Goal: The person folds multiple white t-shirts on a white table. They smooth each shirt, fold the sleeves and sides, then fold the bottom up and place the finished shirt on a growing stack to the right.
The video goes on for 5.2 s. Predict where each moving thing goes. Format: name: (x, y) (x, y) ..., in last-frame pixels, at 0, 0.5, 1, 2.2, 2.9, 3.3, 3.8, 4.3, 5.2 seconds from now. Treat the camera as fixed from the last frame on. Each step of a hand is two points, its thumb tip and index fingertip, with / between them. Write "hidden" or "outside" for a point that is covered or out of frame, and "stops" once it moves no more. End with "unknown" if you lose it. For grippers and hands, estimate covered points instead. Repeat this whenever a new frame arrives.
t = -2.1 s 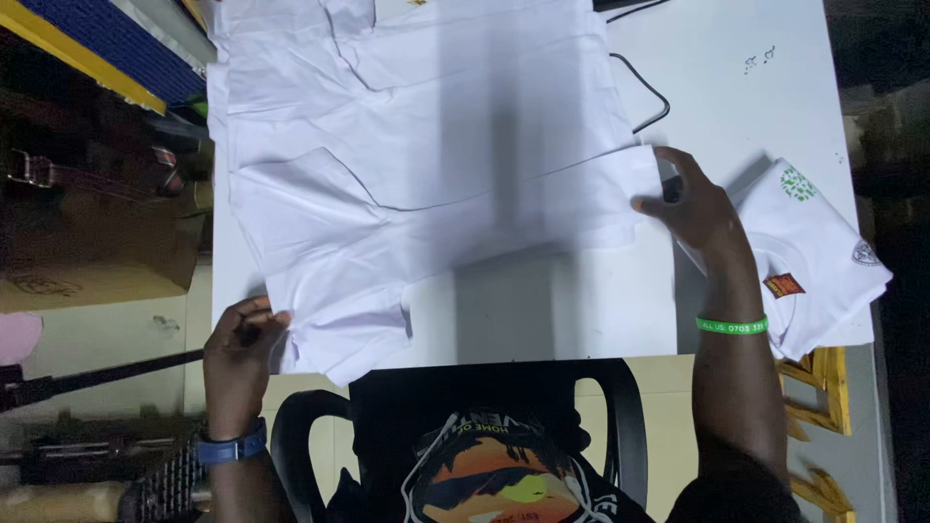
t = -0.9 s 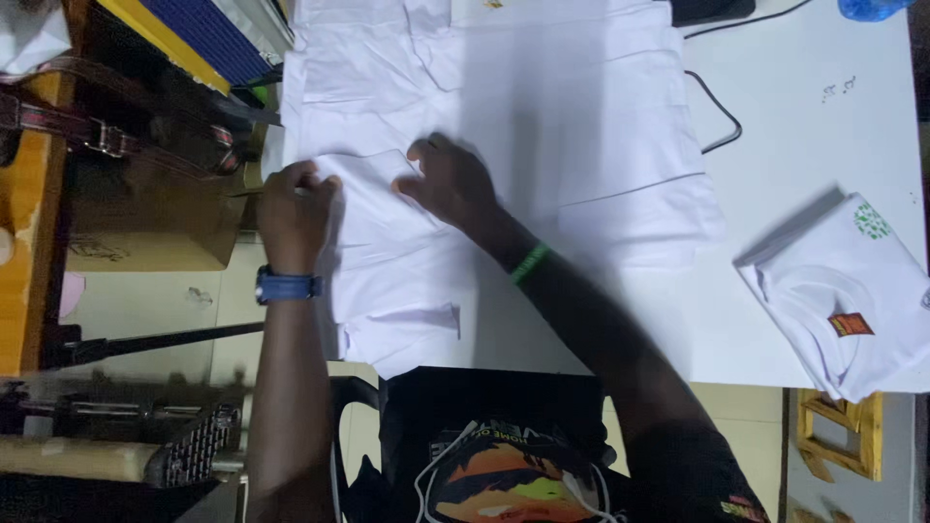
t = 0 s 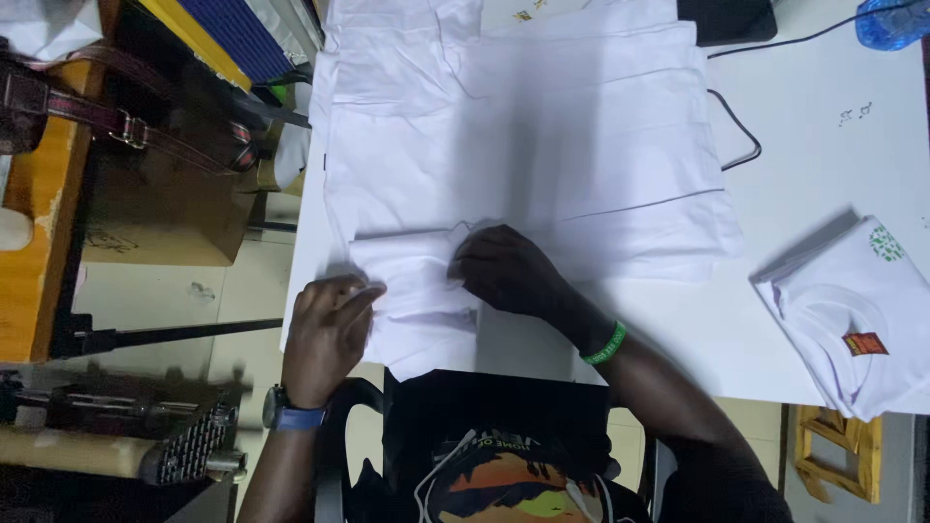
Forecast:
white printed t-shirt: (509, 182) (520, 171) (500, 173) (530, 190) (525, 190) (536, 191) (519, 207) (512, 199) (538, 200)
left hand: (369, 308)/(383, 289) (328, 297)/(356, 292) (350, 92)/(334, 98) (360, 168)/(325, 153) (368, 176)/(359, 177) (363, 200)/(340, 185) (379, 204)/(360, 175) (653, 281)/(657, 259) (725, 264)/(724, 243)
right hand: (453, 283)/(458, 273) (496, 267)/(485, 252) (664, 85)/(655, 61) (698, 182)/(699, 159) (425, 182)/(430, 176) (449, 203)/(453, 195) (560, 184)/(565, 173) (695, 151)/(713, 158) (715, 159)/(720, 153)

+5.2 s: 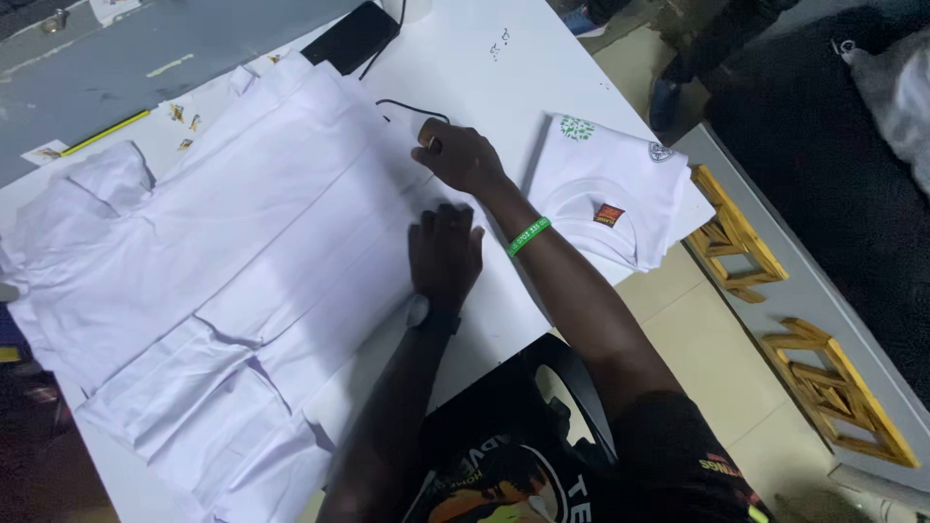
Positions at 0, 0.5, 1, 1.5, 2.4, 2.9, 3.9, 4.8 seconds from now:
white printed t-shirt: (298, 288) (284, 290) (260, 317) (278, 323) (288, 318) (288, 314) (228, 370) (228, 378)
left hand: (482, 227)/(469, 212) (450, 212)/(443, 206) (356, 323)/(331, 316) (309, 376)/(310, 368) (382, 338)/(376, 330) (392, 302)/(381, 298) (225, 437)/(206, 453) (219, 457)/(207, 483)
right hand: (417, 154)/(422, 144) (395, 153)/(404, 136) (256, 282)/(251, 267) (216, 277)/(225, 271) (255, 251)/(253, 234) (289, 238)/(287, 220) (98, 335)/(112, 341) (155, 365)/(139, 343)

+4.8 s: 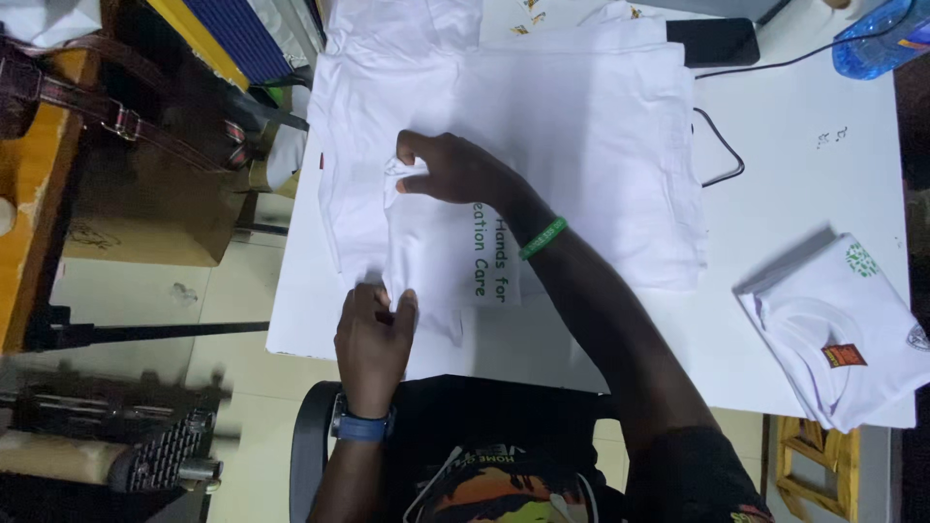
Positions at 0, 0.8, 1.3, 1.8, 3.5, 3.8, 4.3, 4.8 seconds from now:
white printed t-shirt: (448, 240) (501, 217) (497, 214) (506, 209) (868, 338) stops
white printed t-shirt: (523, 138) (523, 138) (523, 138) (523, 138) (525, 170) (521, 160) (531, 178) (530, 182)
left hand: (408, 294)/(386, 306) (453, 278)/(473, 252) (477, 219)/(450, 193) (486, 193)/(465, 183) (532, 276)/(537, 269) (532, 261)/(533, 255) (495, 298)/(494, 284) (386, 291)/(392, 255)
right hand: (404, 188)/(405, 163) (576, 258)/(577, 215) (549, 193)/(572, 157) (553, 208)/(561, 187) (645, 304)/(660, 275) (651, 256)/(644, 243) (664, 279)/(656, 273) (697, 281)/(691, 269)

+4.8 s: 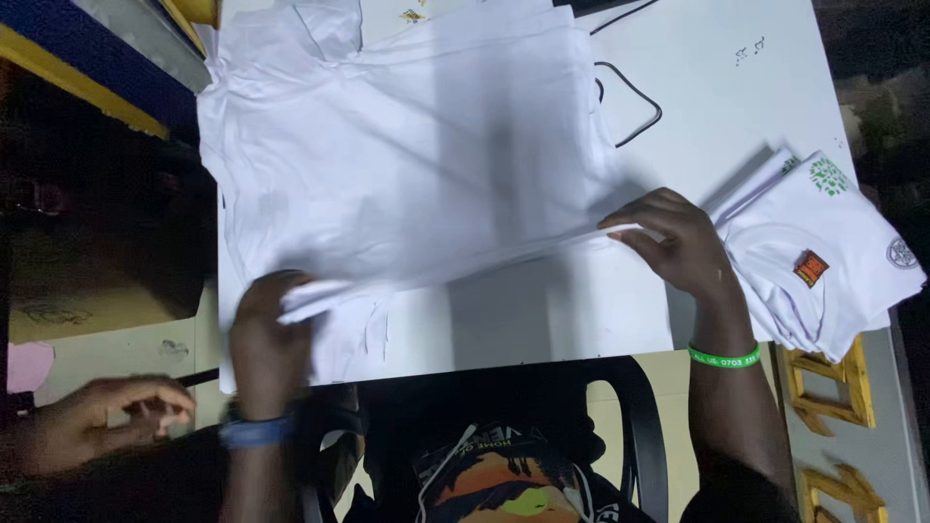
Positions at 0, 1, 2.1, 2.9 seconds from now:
left hand: (307, 313)/(302, 276) (232, 258)/(224, 239) (247, 197)/(241, 186) (244, 252)/(238, 233)
right hand: (612, 232)/(603, 222) (593, 188)/(589, 160) (333, 211)/(317, 188) (463, 167)/(458, 157)

